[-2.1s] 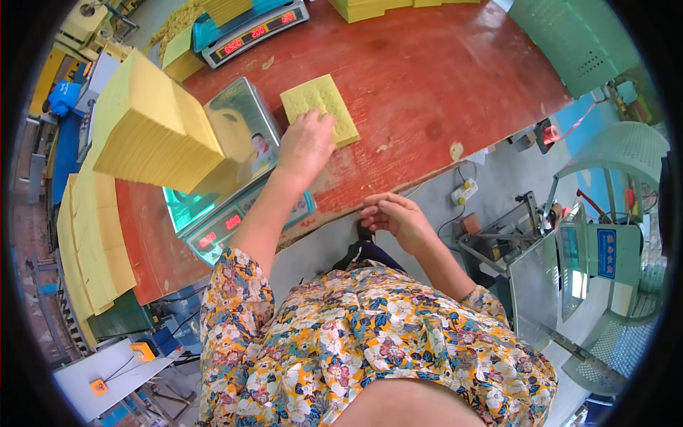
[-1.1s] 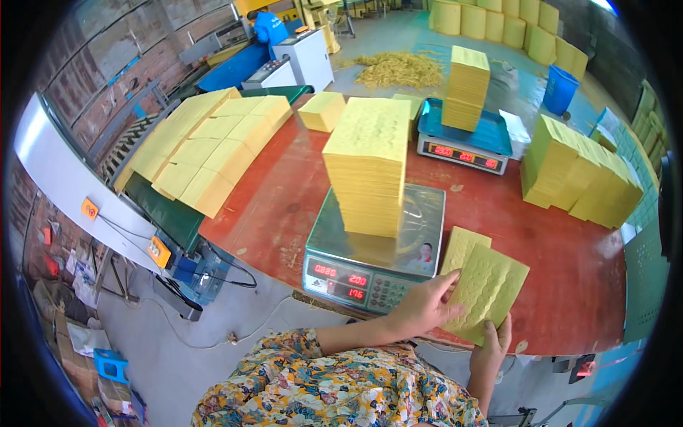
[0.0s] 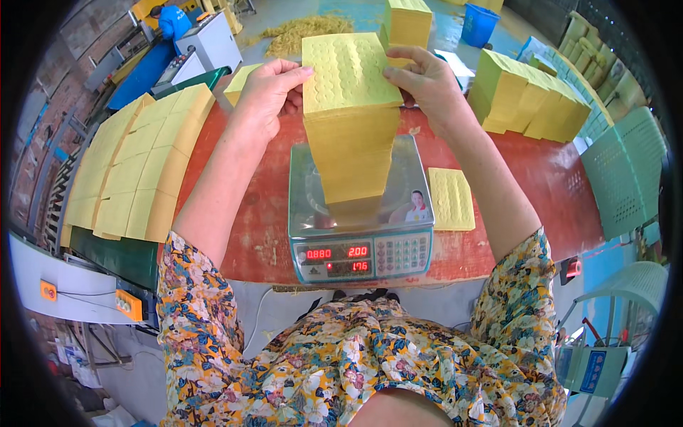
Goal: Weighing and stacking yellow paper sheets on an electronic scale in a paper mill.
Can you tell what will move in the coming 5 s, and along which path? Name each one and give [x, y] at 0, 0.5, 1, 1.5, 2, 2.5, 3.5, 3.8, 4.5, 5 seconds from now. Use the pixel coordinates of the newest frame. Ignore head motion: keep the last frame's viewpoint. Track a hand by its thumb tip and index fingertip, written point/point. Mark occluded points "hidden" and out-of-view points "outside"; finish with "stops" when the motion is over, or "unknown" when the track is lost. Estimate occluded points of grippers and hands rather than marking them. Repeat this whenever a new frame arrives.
tall stack of yellow paper: [352, 139] [352, 139] [352, 139] [352, 139] [352, 139] [352, 139] [352, 139] [352, 139] [341, 120] [353, 162]
few yellow paper sheets: hidden hidden hidden hidden [353, 74] [382, 64] [457, 195] stops
left hand: [311, 70]/[304, 75] [282, 82]/[277, 78] [219, 192]/[218, 181] [243, 209]/[245, 200] [269, 124]/[274, 115] [367, 92]/[365, 83] [397, 262]/[403, 251] [255, 246]/[263, 238] [319, 59]/[324, 81] [304, 113]/[317, 127]
right hand: [388, 72]/[387, 57] [397, 71]/[395, 58] [448, 139]/[435, 127] [448, 164]/[434, 154] [436, 162]/[426, 151] [445, 158]/[435, 149] [471, 193]/[467, 179] [473, 183]/[476, 166] [370, 95]/[348, 101] [408, 244]/[398, 236]

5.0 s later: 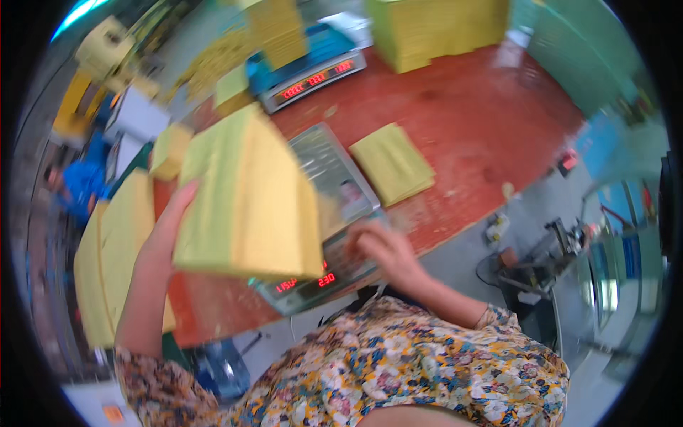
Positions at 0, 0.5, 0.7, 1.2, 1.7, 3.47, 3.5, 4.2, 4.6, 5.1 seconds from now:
tall stack of yellow paper: [251, 203] [327, 196] [415, 136] [500, 51] [523, 36] [515, 37] stops
block of yellow paper sheets: hidden hidden hidden hidden hidden [173, 300] [173, 301] [218, 344] [241, 230] [259, 212]
left hand: [188, 184]/[214, 182] [269, 163]/[306, 153] [394, 104]/[406, 112] [511, 35]/[504, 50] [531, 18]/[519, 26] [163, 295]/[151, 289] [164, 293]/[151, 287] [191, 343]/[194, 326] [229, 238]/[247, 220] [228, 247]/[240, 240]
right hand: [359, 241]/[348, 235] [400, 222]/[379, 220] [474, 151]/[453, 159] [534, 84]/[532, 81] [530, 114]/[531, 108] [247, 351]/[245, 352] [250, 355]/[248, 356] [241, 365]/[236, 353] [253, 263]/[234, 243] [289, 218]/[271, 202]

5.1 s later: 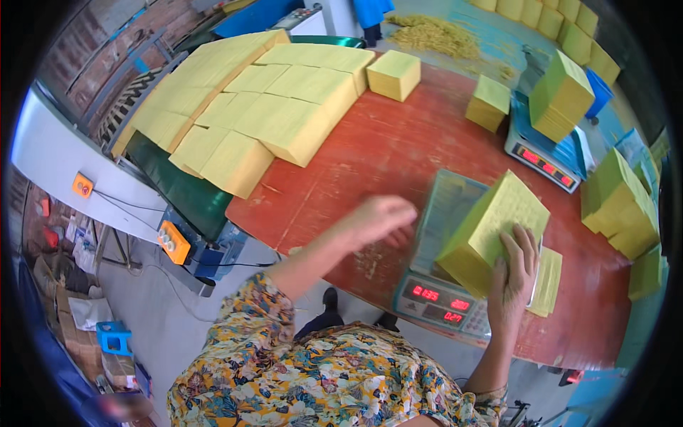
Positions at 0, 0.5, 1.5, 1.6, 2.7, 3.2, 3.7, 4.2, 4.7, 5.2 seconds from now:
block of yellow paper sheets: [494, 235] [483, 239] [483, 239] [483, 239] [483, 239] [483, 239] [479, 240] [492, 235] stops
block of yellow paper sheets: [293, 133] [302, 136] [302, 256] [296, 261] [529, 200] [523, 210] [523, 181] [530, 178] stops
left hand: [413, 215]/[414, 215] [308, 144]/[295, 114] [280, 261]/[297, 261] [277, 267]/[290, 263] [533, 153]/[519, 159] [520, 157]/[511, 167] [483, 164]/[490, 169] [401, 183]/[402, 158] [310, 257]/[301, 235] [301, 237]/[305, 222]
right hand: [506, 262]/[508, 239] [461, 266]/[471, 237] [316, 275]/[339, 252] [309, 286]/[331, 262] [544, 224]/[532, 214] [538, 232]/[528, 220] [548, 205]/[535, 185] [552, 271]/[544, 251] [427, 349]/[422, 342] [382, 337]/[378, 330]

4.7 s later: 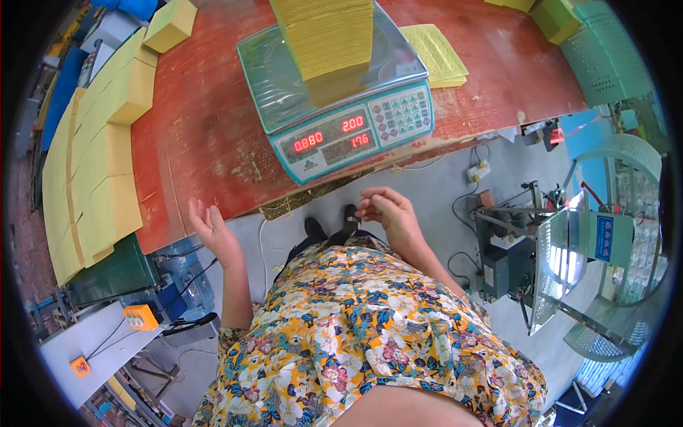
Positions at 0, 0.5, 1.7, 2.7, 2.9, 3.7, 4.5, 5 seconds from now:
embossed yellow paper sheet: hidden hidden [448, 46] outside outside stops
left hand: [211, 208]/[192, 200] [190, 201]/[185, 188] [452, 99]/[450, 96] outside outside [166, 55]/[171, 54] [191, 87]/[198, 86] outside
right hand: [378, 195]/[367, 192] [326, 218]/[317, 216] [476, 68]/[477, 70] outside outside [444, 2]/[450, 19] [454, 42]/[457, 56] outside

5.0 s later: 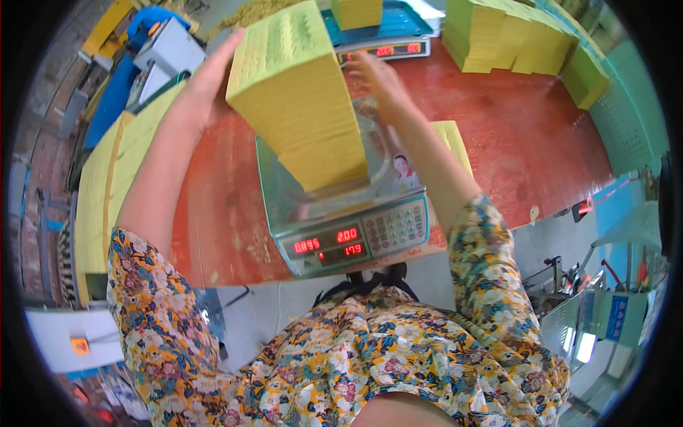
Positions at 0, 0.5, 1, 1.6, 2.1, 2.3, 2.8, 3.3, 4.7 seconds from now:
block of yellow paper sheets: [323, 158] [346, 205] [384, 225] [545, 168] [538, 165] [535, 165] [538, 144] [540, 143] [532, 133]
block of yellow paper sheets: [292, 85] [294, 153] [323, 173] [513, 159] [504, 143] [498, 144] [506, 126] [506, 123] [508, 118]
embossed yellow paper sheet: [277, 46] [269, 131] hidden hidden hidden hidden hidden hidden hidden
left hand: [241, 30]/[271, 45] [259, 102]/[287, 113] [278, 114]/[303, 119] [488, 160]/[478, 151] [472, 121]/[470, 120] [478, 113]/[469, 120] [494, 97]/[488, 92] [495, 97]/[490, 94] [493, 101]/[496, 99]
right hand: [361, 55]/[350, 61] [411, 202]/[397, 193] [415, 234]/[396, 218] [570, 161]/[565, 166] [579, 155]/[567, 162] [576, 163]/[564, 170] [572, 140]/[559, 136] [577, 136]/[566, 123] [562, 148]/[552, 138]

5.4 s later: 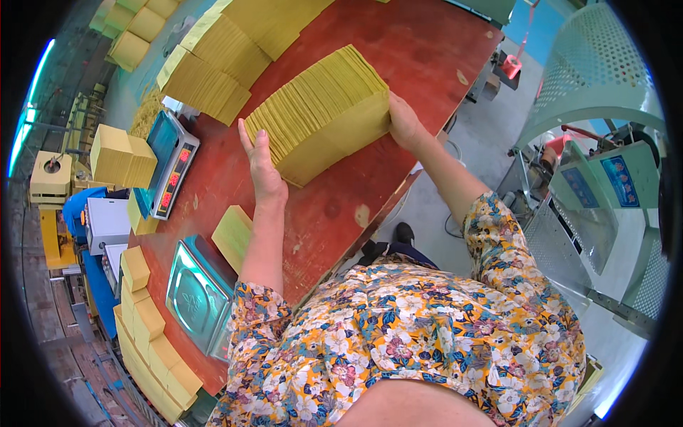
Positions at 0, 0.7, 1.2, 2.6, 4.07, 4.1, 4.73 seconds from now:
block of yellow paper sheets: [349, 98] [347, 102] [355, 99] [374, 123] [348, 119] [350, 119] [408, 89]
block of yellow paper sheets: [290, 136] [283, 139] [281, 141] [313, 161] [273, 128] [274, 125] [357, 57]
left hand: [259, 134]/[244, 121] [236, 139]/[238, 124] [251, 162]/[258, 146] [275, 168]/[286, 171] [217, 137]/[217, 123] [218, 132]/[217, 119] [318, 65]/[300, 60]
right hand: [380, 89]/[364, 87] [367, 88]/[353, 92] [398, 75]/[384, 69] [404, 92]/[401, 104] [360, 100]/[347, 105] [360, 100]/[347, 105] [426, 71]/[416, 75]

